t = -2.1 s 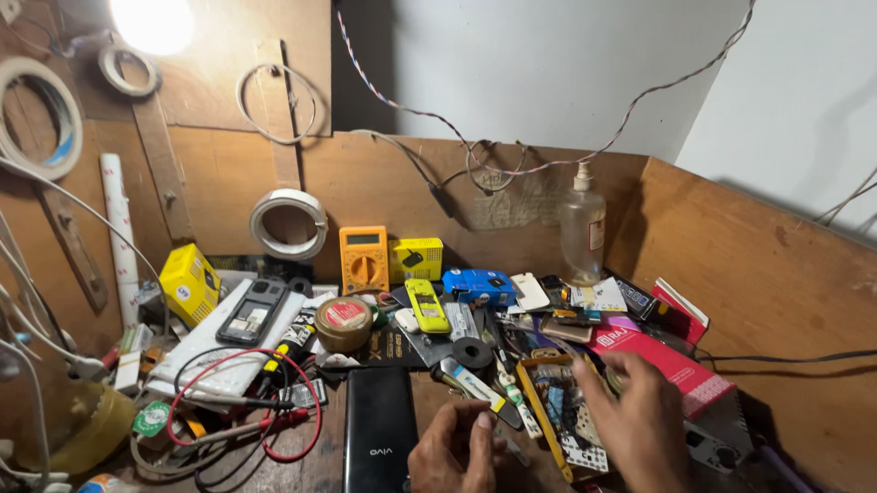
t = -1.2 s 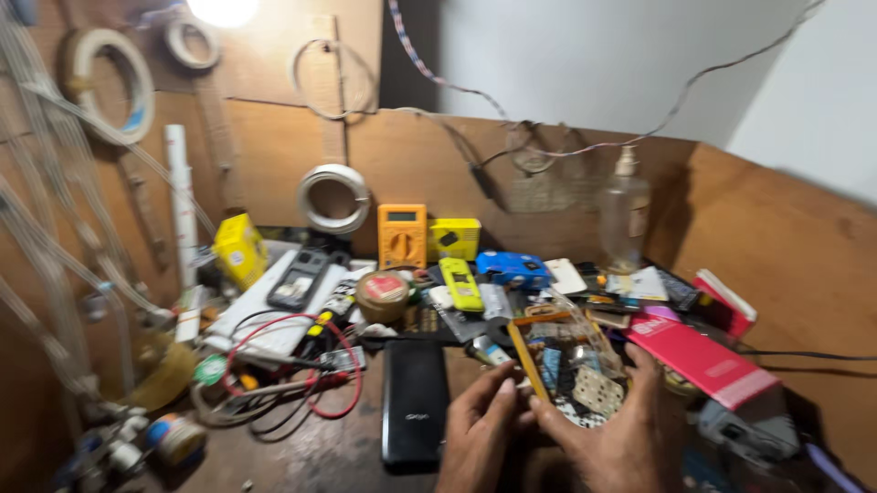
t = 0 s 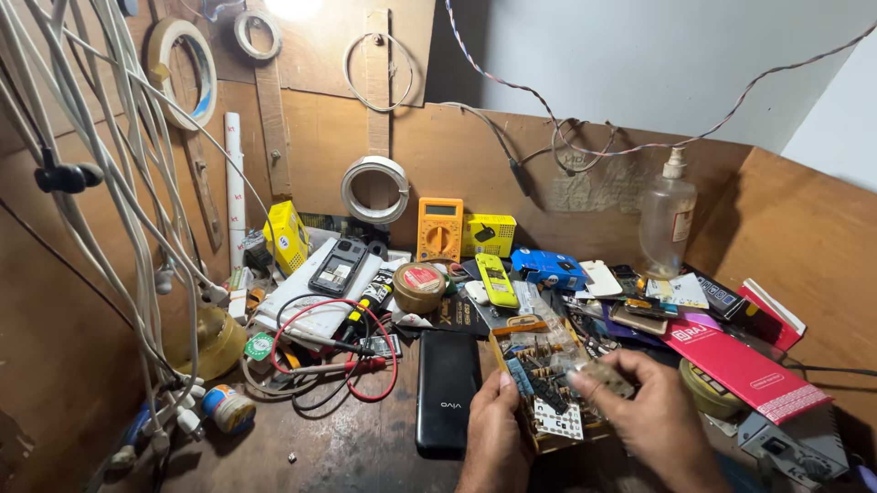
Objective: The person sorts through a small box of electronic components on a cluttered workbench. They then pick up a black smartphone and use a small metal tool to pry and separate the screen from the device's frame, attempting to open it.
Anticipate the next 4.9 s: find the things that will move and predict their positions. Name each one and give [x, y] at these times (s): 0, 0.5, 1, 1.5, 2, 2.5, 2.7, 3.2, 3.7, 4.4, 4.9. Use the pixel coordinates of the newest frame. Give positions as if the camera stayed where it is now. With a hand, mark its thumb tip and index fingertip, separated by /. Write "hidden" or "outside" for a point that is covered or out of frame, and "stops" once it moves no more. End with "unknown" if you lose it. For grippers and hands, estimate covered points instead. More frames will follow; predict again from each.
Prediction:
yellow plastic box of bits and components: [545, 381] [560, 381] [548, 388] [556, 391] [562, 389] [561, 389] [565, 386] [562, 388] [551, 386] [547, 389] [554, 387]
cream keypad membrane: [603, 379] [629, 362] [557, 371] [566, 375] [566, 375] [566, 375] [566, 375] [566, 375] [574, 374] hidden hidden
clear plastic wrapper: hidden hidden hidden [576, 338] [576, 338] [562, 311] [612, 331] [654, 411] [654, 411] [654, 411] hidden
small light blue circuit strip: [519, 378] [519, 378] [519, 378] [519, 378] [519, 378] [519, 378] [519, 378] [519, 378] [519, 378] [521, 369] [548, 350]
right hand: [578, 380]/[593, 379] [604, 365]/[606, 358] [558, 354]/[576, 337] [606, 387]/[613, 369] [598, 342]/[601, 341] [582, 339]/[585, 344] [617, 324]/[618, 326] [586, 363]/[591, 372] [537, 382]/[549, 362] [528, 384]/[541, 373] [556, 356]/[564, 339]

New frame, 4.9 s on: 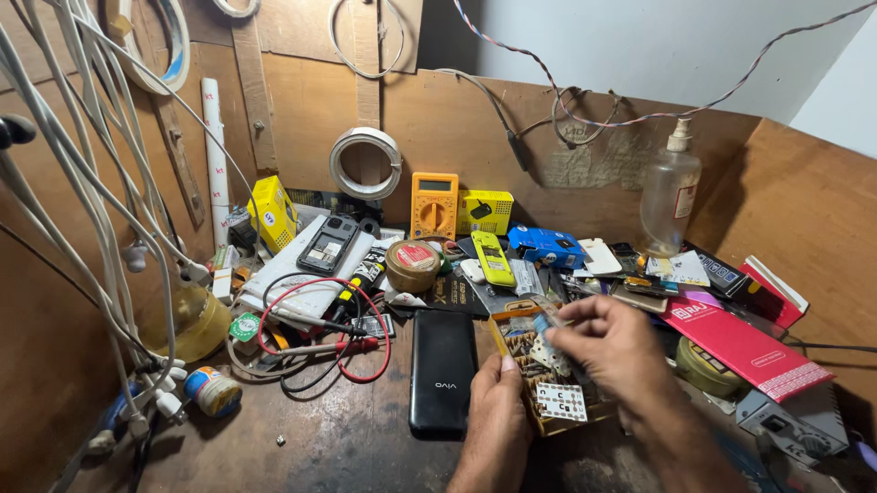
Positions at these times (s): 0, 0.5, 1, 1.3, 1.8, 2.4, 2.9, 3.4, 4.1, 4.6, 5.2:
yellow plastic box of bits and components: [548, 367] [546, 368] [544, 365] [548, 365] [548, 366] [551, 364] [514, 306] [485, 297] [485, 298] [485, 301] [491, 302]
white keypad membrane with black markings: [560, 401] [560, 401] [551, 391] [593, 356] [552, 339] [509, 285] [509, 285] [509, 285] [509, 285] [487, 282] [509, 277]
left hand: [505, 357]/[530, 350] [503, 362]/[530, 348] [499, 359]/[531, 350] [501, 357]/[533, 347] [503, 356]/[532, 344] [509, 352]/[533, 346] [475, 297]/[493, 288] [442, 292]/[462, 280] [442, 293]/[462, 274] [448, 292]/[467, 276] [447, 292]/[468, 280]
right hand: [551, 337]/[560, 319] [555, 333]/[571, 312] [558, 408]/[561, 386] [577, 346]/[584, 343] [554, 359]/[558, 335] [592, 332]/[594, 322] [612, 317]/[609, 323] [560, 311]/[564, 307] [509, 260]/[514, 255] [494, 293]/[510, 283] [517, 287]/[532, 286]

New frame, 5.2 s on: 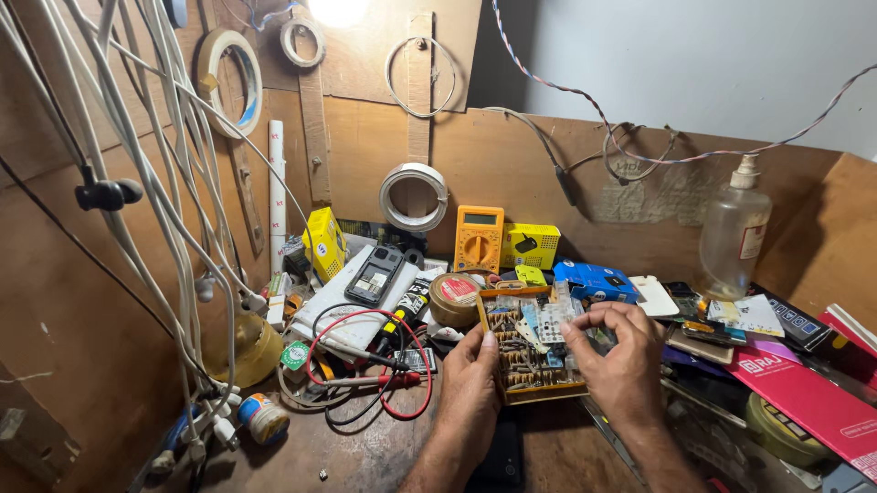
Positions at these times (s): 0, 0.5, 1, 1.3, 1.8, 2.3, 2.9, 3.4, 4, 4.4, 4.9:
yellow plastic box of bits and components: [534, 342] [528, 345] [524, 346] [526, 347] [526, 348] [525, 349] [534, 349] [535, 347] [539, 349] [579, 337] [612, 341]
white keypad membrane with black markings: [554, 325] hidden hidden hidden hidden hidden [565, 351] stops
small thin metal tool bit: hidden hidden hidden hidden hidden [525, 342] [578, 313] [645, 315] [735, 333] [813, 361] [782, 348]
left hand: [489, 331]/[511, 318] [495, 337]/[511, 322] [496, 334]/[512, 327] [495, 336]/[512, 328] [497, 336]/[510, 327] [497, 336]/[513, 331] [496, 340]/[504, 333] [485, 338]/[504, 328] [493, 341]/[507, 329] [530, 321]/[545, 318] [563, 323]/[572, 330]
right hand: [562, 328]/[578, 328] [524, 351]/[528, 339] [524, 349]/[533, 339] [526, 349]/[535, 342] [523, 350]/[532, 341] [521, 352]/[532, 344] [557, 308]/[560, 310] [640, 326]/[642, 307] [729, 336]/[738, 339] [796, 358]/[820, 355] [778, 345]/[786, 344]

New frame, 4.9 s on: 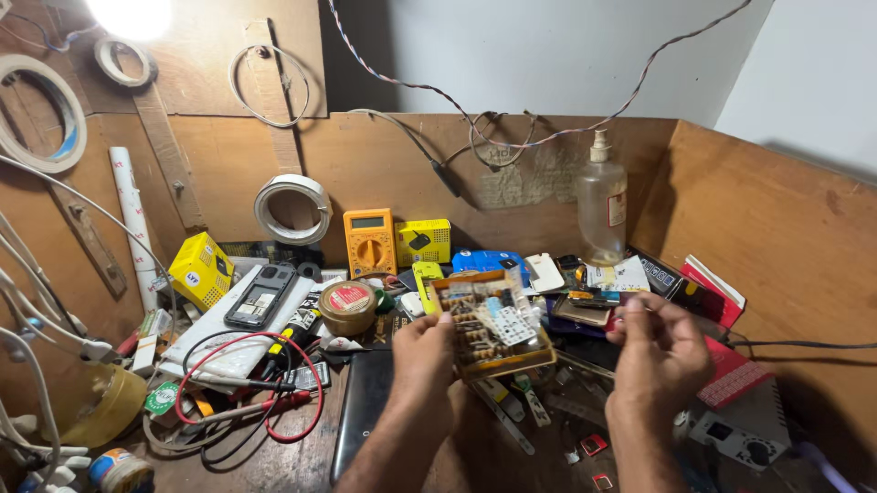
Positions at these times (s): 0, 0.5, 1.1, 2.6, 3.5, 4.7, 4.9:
yellow plastic box of bits and components: [493, 323] [514, 327] [544, 345] [533, 361] stops
small thin metal tool bit: [639, 301] [633, 298] [587, 298] [551, 306] [539, 308] [536, 308] [532, 311]
left hand: [447, 314]/[461, 319] [474, 317]/[474, 318] [512, 339]/[488, 336] [469, 434]/[486, 389] [473, 440]/[486, 388] [491, 451]/[477, 411] [489, 427]/[483, 409]
right hand: [634, 300]/[641, 297] [635, 298]/[639, 295] [589, 300]/[595, 296] [554, 311]/[560, 305] [539, 311]/[543, 307] stops

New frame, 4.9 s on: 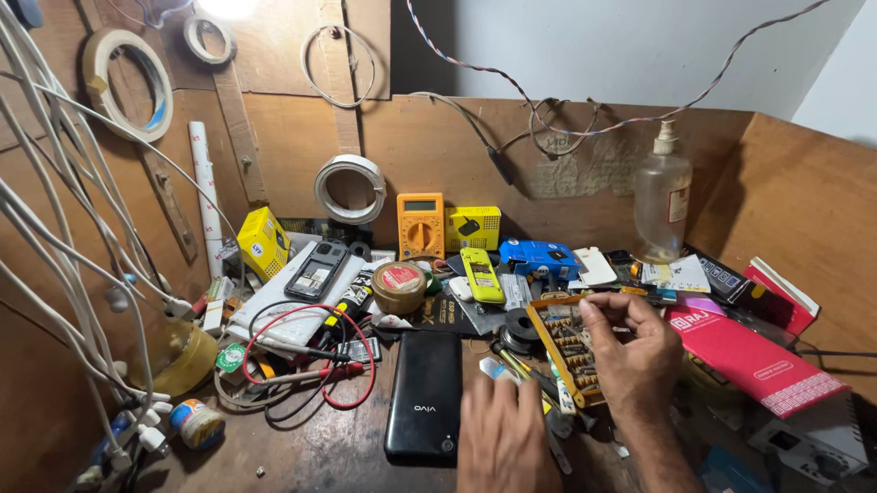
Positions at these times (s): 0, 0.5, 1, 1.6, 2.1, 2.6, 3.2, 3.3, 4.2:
left hand: [533, 413]/[527, 396] [509, 381]/[519, 357] [491, 392]/[513, 367] [513, 354]/[511, 348] [500, 351]/[499, 345] [447, 330]/[447, 318] [444, 377]/[431, 334] [448, 382]/[427, 327] [458, 392]/[410, 373]
right hand: [587, 306]/[590, 303] [588, 304]/[591, 301] [592, 305]/[595, 302] [580, 321]/[589, 313] [589, 314]/[597, 311] [489, 415]/[500, 365] [472, 370]/[469, 343] [461, 386]/[457, 362] [475, 393]/[476, 385]

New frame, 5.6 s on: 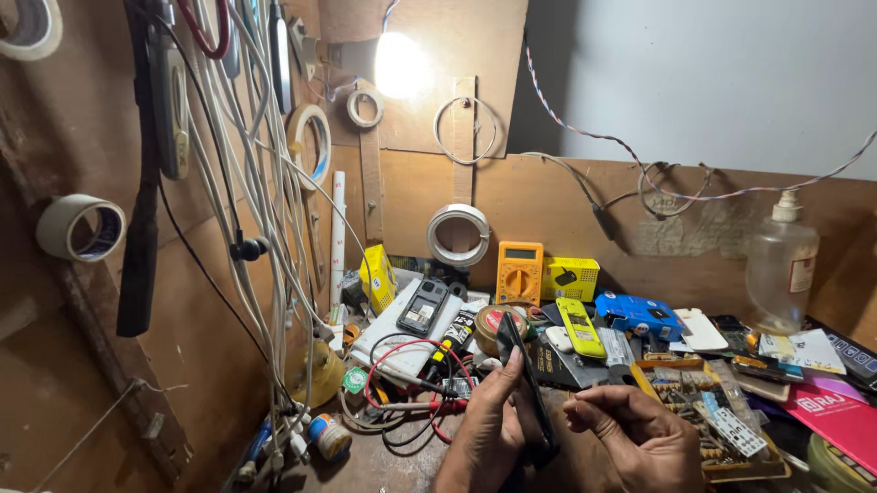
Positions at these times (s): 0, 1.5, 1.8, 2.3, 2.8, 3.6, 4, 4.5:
black Vivo smartphone: [528, 388] [518, 380] [503, 375] [542, 389] [539, 429] [519, 409] stops
small thin metal tool bit: [570, 401] [602, 395] [564, 416] [591, 420] [594, 396] [548, 359] [556, 360] [562, 357]
left hand: [513, 352]/[536, 359] [512, 371]/[497, 348] [489, 359]/[456, 346] [518, 373]/[483, 352] [542, 398]/[542, 384] [517, 350]/[524, 368] [524, 353]/[528, 373] [524, 354]/[530, 377]
right hand: [584, 412]/[582, 399] [619, 394]/[617, 391] [584, 416]/[586, 416] [604, 394]/[599, 394] [615, 377]/[609, 372] [563, 354]/[564, 349] [574, 359]/[577, 354] [578, 357]/[579, 350]

